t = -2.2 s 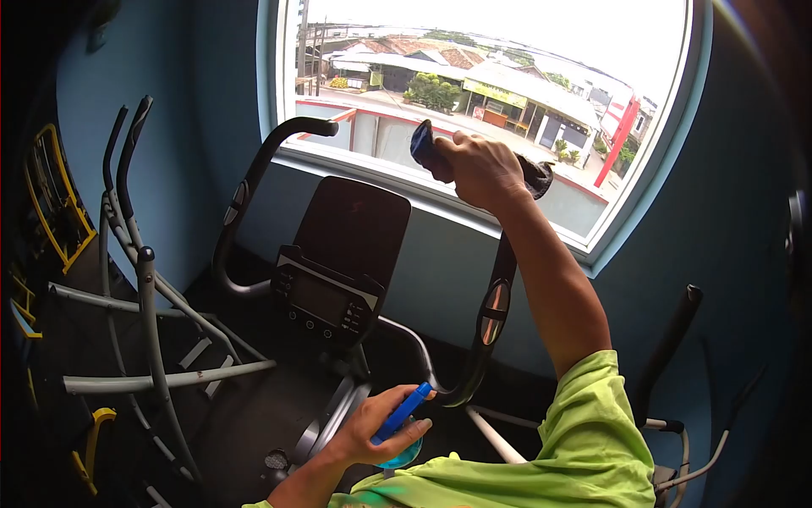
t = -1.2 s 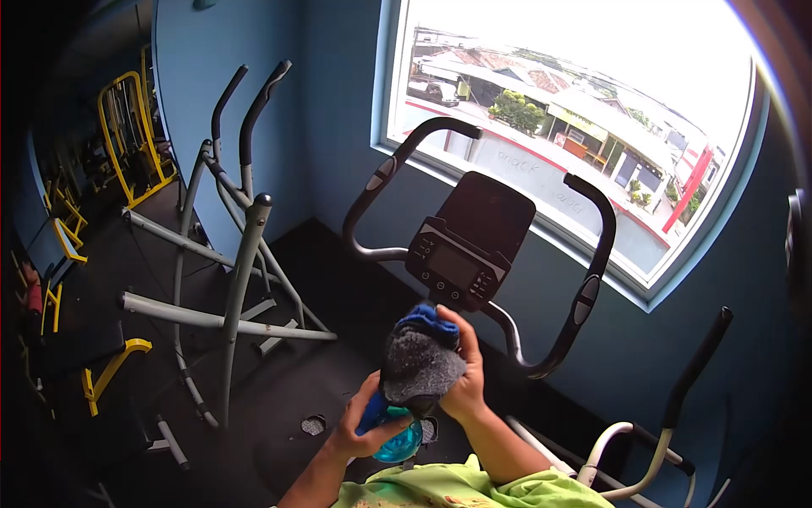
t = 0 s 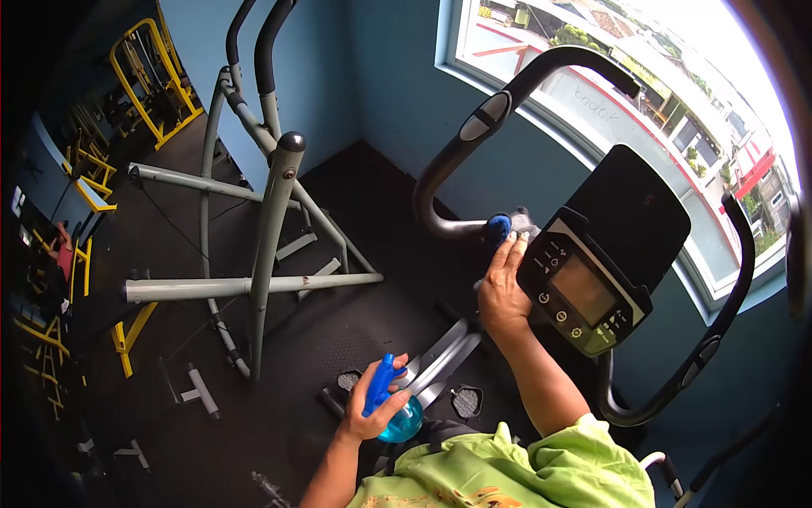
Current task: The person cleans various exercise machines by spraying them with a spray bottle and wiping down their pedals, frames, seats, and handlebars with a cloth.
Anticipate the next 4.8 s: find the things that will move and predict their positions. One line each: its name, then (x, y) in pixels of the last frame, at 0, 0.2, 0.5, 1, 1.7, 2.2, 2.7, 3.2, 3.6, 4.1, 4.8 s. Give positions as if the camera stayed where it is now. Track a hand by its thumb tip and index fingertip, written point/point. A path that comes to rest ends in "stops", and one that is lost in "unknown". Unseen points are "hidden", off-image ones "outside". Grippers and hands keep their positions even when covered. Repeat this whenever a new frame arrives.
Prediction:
blue spray bottle: (395, 406) (382, 411) (338, 428) (360, 412) (369, 427) (374, 443) (402, 425) (411, 407) (434, 385) (457, 393) (465, 416)
blue and gray cleaning cloth: (510, 229) (503, 243) (488, 233) (423, 148) (458, 131) (517, 82) (506, 95) (559, 48) (575, 66) (611, 89) (702, 295)
left hand: (407, 396)/(400, 365) (395, 403)/(389, 372) (352, 419)/(345, 387) (373, 405)/(366, 370) (378, 417)/(373, 389) (387, 434)/(385, 403) (414, 413)/(417, 385) (425, 397)/(426, 367) (455, 375)/(452, 335) (473, 381)/(478, 348) (477, 403)/(485, 371)
right hand: (500, 269)/(511, 235) (503, 273)/(517, 241) (495, 238)/(501, 220) (429, 155)/(453, 158) (447, 128)/(508, 131) (501, 79)/(561, 79) (524, 111)/(499, 87) (568, 72)/(562, 44) (588, 74)/(587, 54) (615, 94)/(620, 70) (715, 282)/(721, 271)

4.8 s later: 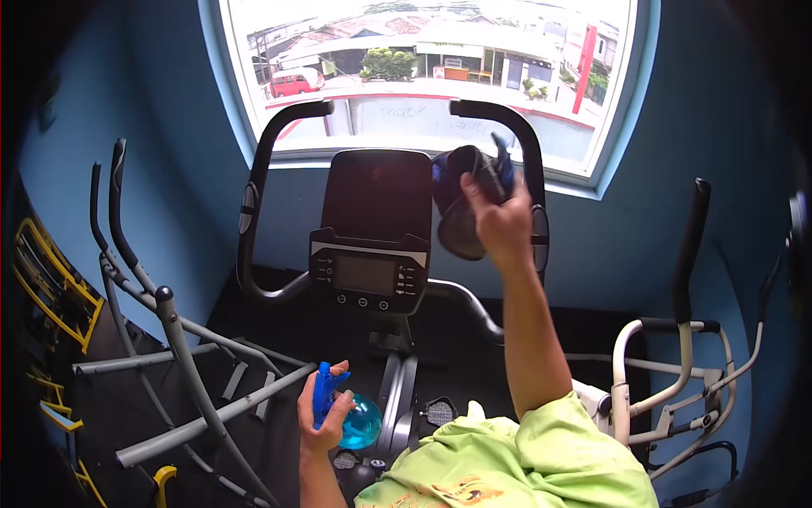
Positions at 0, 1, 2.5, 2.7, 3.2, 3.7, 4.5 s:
blue spray bottle: (348, 413) (365, 435) (332, 428) (319, 437) (312, 450) (314, 454) (314, 486)
blue and gray cleaning cloth: (469, 193) (444, 233) (356, 143) (371, 203) (363, 193) (340, 186) (314, 282)
left hand: (347, 398)/(339, 373) (360, 418)/(351, 393) (334, 413)/(327, 390) (319, 423)/(311, 401) (313, 435)/(303, 414) (315, 439)/(303, 419) (311, 473)/(294, 455)
right hand: (464, 175)/(480, 160) (434, 243)/(439, 217) (370, 179)/(360, 160) (417, 224)/(383, 211) (400, 203)/(350, 166) (337, 180)/(316, 176) (344, 328)/(346, 318)

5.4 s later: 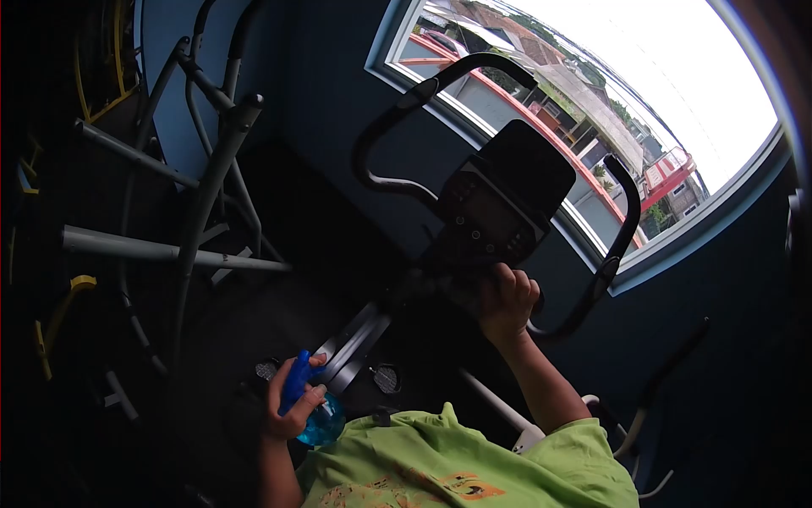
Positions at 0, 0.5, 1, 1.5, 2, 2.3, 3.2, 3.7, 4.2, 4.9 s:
blue spray bottle: (313, 406) (313, 433) outside outside outside outside (545, 454) (532, 432) (532, 451) outside
blue and gray cleaning cloth: (476, 286) (473, 340) (409, 484) (497, 501) outside outside (571, 404) (572, 398) (575, 452) outside
left hand: (319, 393)/(318, 365) (319, 422)/(316, 390) outside/(388, 496) outside outside outside (549, 465)/(565, 439) (537, 444)/(552, 421) (536, 460)/(553, 439) outside
right hand: (481, 288)/(483, 275) (476, 349)/(482, 333) (400, 486)/(402, 467) outside outside (524, 507)/(547, 500) (575, 401)/(588, 409) (579, 395)/(597, 404) (563, 468)/(562, 464) outside

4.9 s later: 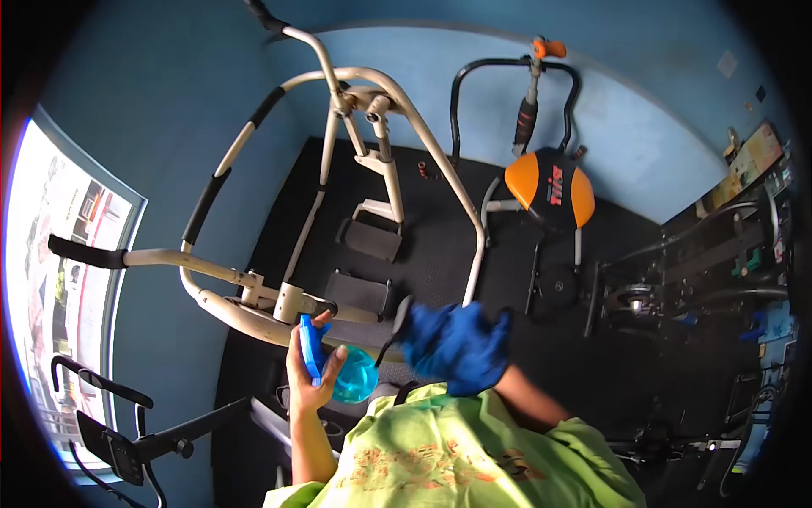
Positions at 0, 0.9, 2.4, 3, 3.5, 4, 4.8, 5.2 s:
blue spray bottle: (340, 367) (360, 276) (272, 208) (280, 172) (288, 206) (302, 192) (344, 123) (355, 119)
blue and gray cleaning cloth: (454, 345) (528, 260) (235, 146) (290, 85) (321, 76) (346, 27) (355, 76) (370, 71)
left hand: (346, 350)/(319, 320) (364, 259)/(332, 242) (269, 202)/(253, 206) (278, 168)/(259, 170) (282, 201)/(264, 206) (302, 185)/(283, 181) (345, 123)/(325, 116) (356, 120)/(341, 111)
right hand: (461, 327)/(444, 319) (509, 240)/(498, 232) (247, 131)/(236, 133) (293, 83)/(299, 81) (308, 89)/(309, 82) (348, 23)/(344, 12) (358, 85)/(343, 72) (373, 87)/(366, 77)

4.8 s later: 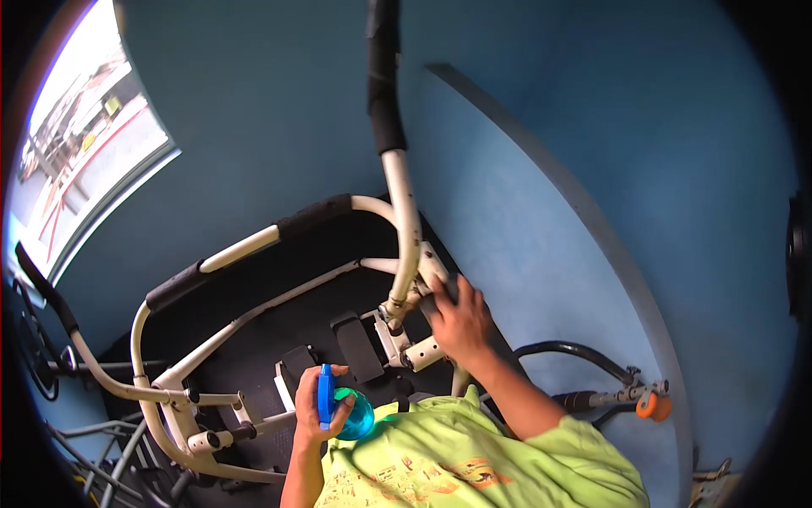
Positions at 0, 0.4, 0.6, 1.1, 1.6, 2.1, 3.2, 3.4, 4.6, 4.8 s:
blue spray bottle: (344, 409) (356, 424) (319, 437) (323, 475) (379, 481) (385, 446) (357, 437) (388, 431) (405, 425) (400, 428)
blue and gray cleaning cloth: (444, 297) (465, 315) (464, 377) (453, 447) (478, 430) (457, 305) (480, 346) (476, 380) (464, 413) (459, 420)
left hand: (350, 399)/(334, 371) (361, 417)/(355, 387) (325, 431)/(312, 400) (342, 480)/(356, 450) (408, 489)/(444, 458) (414, 446)/(432, 410) (360, 433)/(373, 408) (382, 428)/(403, 402) (405, 426)/(412, 412) (398, 428)/(407, 414)
right hand: (435, 312)/(434, 278) (444, 343)/(447, 328) (457, 378)/(464, 375) (456, 447)/(471, 435) (484, 433)/(490, 434) (423, 315)/(456, 284) (458, 349)/(480, 338) (458, 376)/(476, 370) (459, 414)/(460, 414) (459, 420)/(453, 420)

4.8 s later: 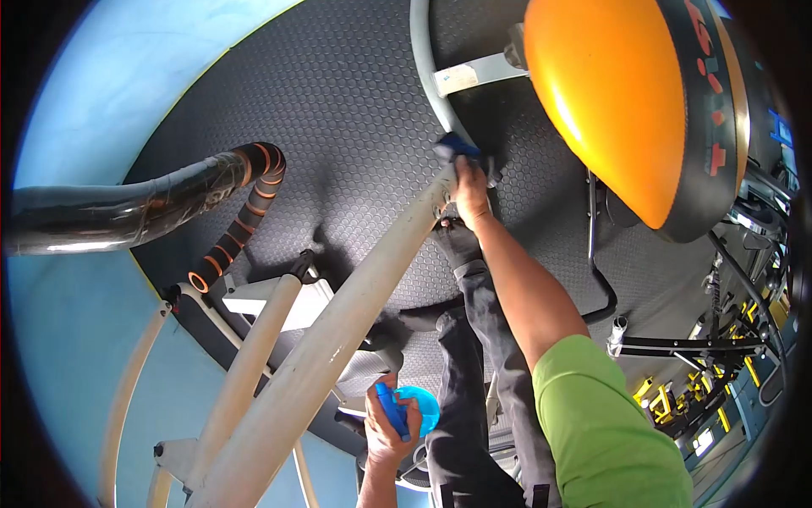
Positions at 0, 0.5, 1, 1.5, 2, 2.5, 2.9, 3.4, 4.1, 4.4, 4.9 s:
blue spray bottle: (407, 411) outside hidden outside outside hidden hidden outside outside stops
blue and gray cleaning cloth: (459, 152) (461, 360) hidden hidden hidden hidden hidden hidden outside outside outside
left hand: (410, 405)/(378, 381) outside unknown
right hand: (458, 160)/(456, 162) (482, 338)/(474, 339) unknown

